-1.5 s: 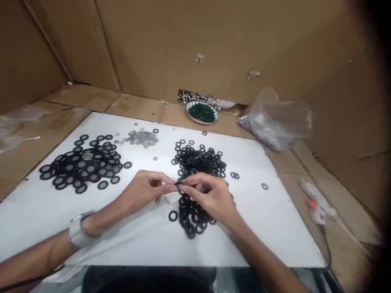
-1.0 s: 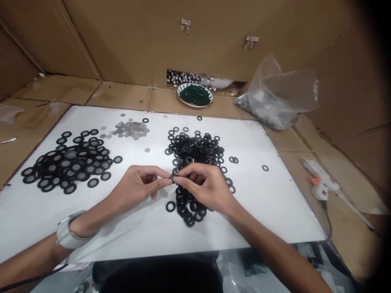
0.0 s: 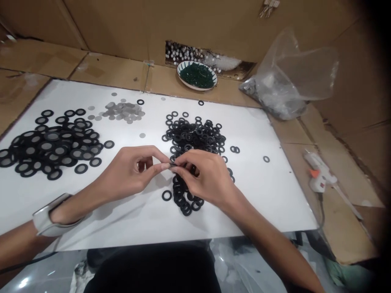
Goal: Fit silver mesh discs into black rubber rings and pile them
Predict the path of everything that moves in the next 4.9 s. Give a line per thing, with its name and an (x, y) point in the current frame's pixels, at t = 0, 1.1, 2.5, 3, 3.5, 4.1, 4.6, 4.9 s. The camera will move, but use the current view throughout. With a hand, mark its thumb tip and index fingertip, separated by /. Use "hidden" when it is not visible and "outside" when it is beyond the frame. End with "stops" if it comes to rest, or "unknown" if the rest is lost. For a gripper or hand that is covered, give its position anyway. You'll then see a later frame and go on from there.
black rubber ring with silver mesh: (172, 164) (159, 152) (161, 159) (163, 159) (163, 159) (163, 160) (168, 168) (165, 159)
left hand: (170, 165)/(168, 169) (155, 152)/(155, 155) (156, 157)/(154, 164) (157, 158)/(155, 164) (157, 158)/(155, 164) (156, 160)/(155, 163) (164, 172)/(162, 174) (159, 162)/(159, 162)
right hand: (175, 166)/(176, 168) (161, 151)/(163, 155) (163, 162)/(164, 163) (162, 164)/(167, 164) (164, 162)/(166, 164) (163, 164)/(166, 166) (167, 169)/(168, 169) (162, 163)/(166, 160)

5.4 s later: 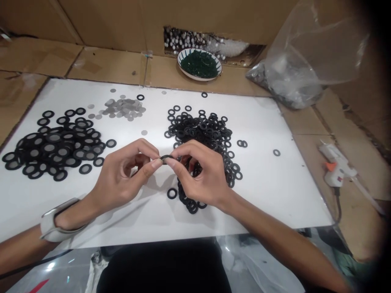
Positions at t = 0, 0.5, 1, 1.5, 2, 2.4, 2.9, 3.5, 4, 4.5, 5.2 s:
black rubber ring with silver mesh: (166, 159) (167, 160) (168, 163) (166, 163) (165, 165) (164, 167) (163, 168) (165, 168) (170, 167) stops
left hand: (161, 161)/(159, 163) (160, 161)/(159, 165) (162, 169)/(164, 171) (158, 165)/(163, 171) (156, 167)/(163, 169) (155, 170)/(161, 170) (152, 169)/(162, 170) (155, 168)/(160, 173) (160, 170)/(164, 172) (165, 173)/(174, 162) (168, 173)/(176, 161)
right hand: (168, 160)/(170, 162) (169, 162)/(170, 165) (167, 165)/(167, 164) (168, 165)/(170, 167) (170, 168)/(169, 168) (170, 169)/(167, 169) (170, 170)/(167, 170) (170, 169)/(168, 170) (174, 170)/(170, 169) (176, 172)/(175, 173) (168, 178)/(171, 172)

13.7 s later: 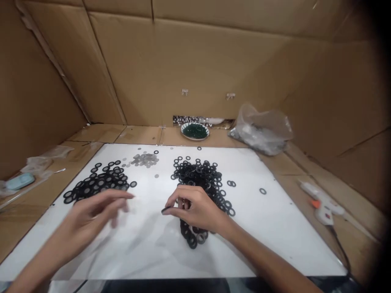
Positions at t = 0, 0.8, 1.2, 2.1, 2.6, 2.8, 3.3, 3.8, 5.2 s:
silver mesh disc: hidden hidden hidden (163, 156) (179, 193) (180, 192) (180, 191) (179, 195) (178, 192)
right hand: (163, 213)/(167, 209) (153, 154)/(156, 152) (149, 156)/(152, 152) (162, 155)/(163, 156) (180, 190)/(183, 191) (180, 191)/(183, 191) (181, 189)/(179, 187) (179, 194)/(181, 195) (179, 195)/(180, 192)

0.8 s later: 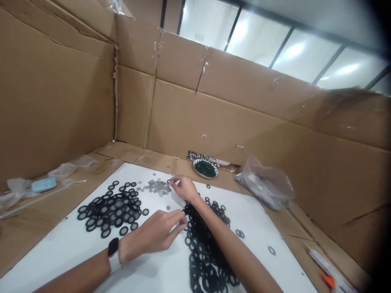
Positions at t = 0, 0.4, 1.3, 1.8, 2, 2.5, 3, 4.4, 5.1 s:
silver mesh disc: hidden hidden (180, 188) (193, 233) (194, 232) (193, 231) (193, 235) (194, 231) (195, 230)
left hand: (183, 224)/(183, 227) (185, 229)/(184, 232) (185, 207)/(180, 213) (193, 222)/(186, 229) (194, 227)/(187, 233) (195, 229)/(191, 234) (194, 238)/(189, 239) (192, 232)/(189, 234) (195, 230)/(190, 232)
right hand: (168, 182)/(170, 181) (162, 183)/(164, 179) (180, 188)/(180, 188) (195, 230)/(196, 232) (195, 231)/(196, 231) (195, 229)/(192, 226) (193, 235)/(195, 236) (195, 235)/(195, 232) (198, 227)/(198, 231)

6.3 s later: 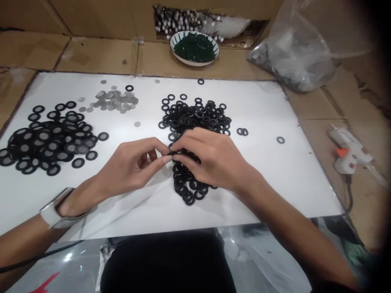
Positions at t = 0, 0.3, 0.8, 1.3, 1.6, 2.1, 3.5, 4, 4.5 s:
black rubber ring: (172, 152) (165, 142) (163, 144) (164, 144) (164, 145) (163, 151) stops
left hand: (170, 160)/(167, 160) (166, 148)/(159, 150) (164, 149)/(157, 150) (158, 151)/(155, 152) (158, 151)/(155, 153) (159, 153)/(157, 156) (159, 158)/(161, 146) (157, 159)/(162, 152) (158, 155)/(163, 150)
right hand: (174, 154)/(174, 154) (164, 146)/(169, 146) (161, 146)/(169, 150) (163, 144)/(171, 151) (163, 147)/(171, 152) (164, 154)/(169, 155) (166, 151)/(171, 150) (170, 153)/(174, 155) (172, 151)/(171, 152)

